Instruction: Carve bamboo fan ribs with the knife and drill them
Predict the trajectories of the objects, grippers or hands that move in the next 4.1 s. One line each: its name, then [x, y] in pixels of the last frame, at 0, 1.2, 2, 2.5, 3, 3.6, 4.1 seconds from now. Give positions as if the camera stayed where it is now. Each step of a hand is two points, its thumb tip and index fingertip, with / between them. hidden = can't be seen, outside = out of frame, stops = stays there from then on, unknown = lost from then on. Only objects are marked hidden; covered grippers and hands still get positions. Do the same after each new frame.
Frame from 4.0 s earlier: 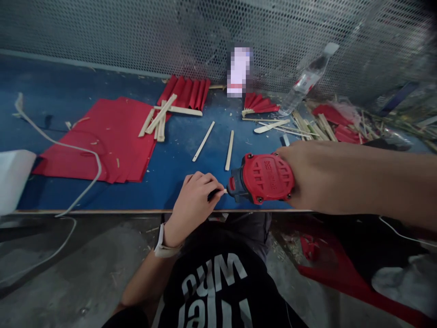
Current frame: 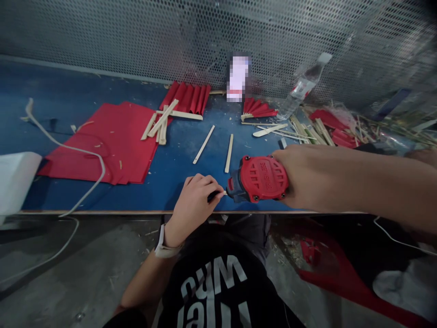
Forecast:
red and black cordless drill: [259, 179] [260, 182] [260, 182] [260, 181] [260, 182] [288, 186] [328, 141]
flat bamboo strip: [225, 193] [225, 193] [224, 194] [225, 194] [225, 193] [231, 194] [248, 191]
right hand: [274, 185]/[272, 179] [279, 188]/[276, 182] [277, 188]/[277, 184] [276, 186]/[275, 181] [272, 189]/[277, 182] [290, 170]/[296, 173] [289, 151]/[283, 151]

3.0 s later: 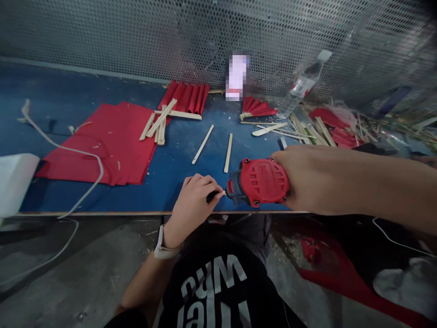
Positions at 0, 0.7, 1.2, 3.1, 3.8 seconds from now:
red and black cordless drill: [260, 182] [289, 187] [328, 140] [334, 136] [334, 136]
flat bamboo strip: [225, 193] [231, 194] [248, 191] [238, 223] [351, 224]
left hand: [220, 191]/[220, 195] [223, 191]/[223, 193] [219, 191]/[221, 194] [175, 223]/[177, 218] [275, 281]/[286, 267]
right hand: [272, 189]/[277, 182] [291, 170]/[296, 173] [289, 150]/[283, 151] [252, 237]/[246, 230] [345, 235]/[344, 230]

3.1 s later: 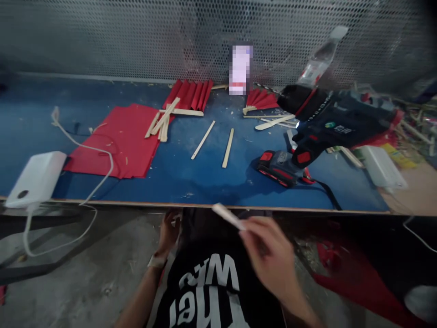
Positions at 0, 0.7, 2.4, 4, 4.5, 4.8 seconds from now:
flat bamboo strip: [231, 218] [364, 226] [245, 121] [300, 111] [302, 104] [283, 62]
left hand: [180, 216]/[183, 212] [267, 278]/[279, 265] [242, 131]/[250, 134] [285, 127]/[294, 134] [279, 115]/[275, 127] [273, 71]/[274, 81]
right hand: [245, 232]/[238, 225] [355, 238]/[355, 232] unknown

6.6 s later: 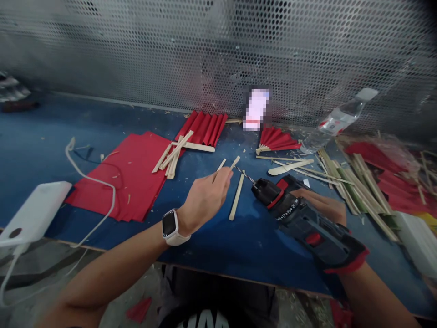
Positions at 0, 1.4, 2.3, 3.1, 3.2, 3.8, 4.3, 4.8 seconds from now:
red and black cordless drill: [311, 225] [311, 228] [312, 226] [312, 223] [313, 223] [311, 224] [311, 225] [318, 230]
flat bamboo strip: [233, 165] [236, 165] [233, 155] [232, 161] stops
right hand: [291, 210]/[287, 210] [295, 211]/[288, 207] [302, 215]/[292, 209] [296, 210]/[293, 213] [295, 211]/[299, 218] [293, 214]/[305, 225] [293, 213]/[297, 217] [296, 219]/[299, 223]

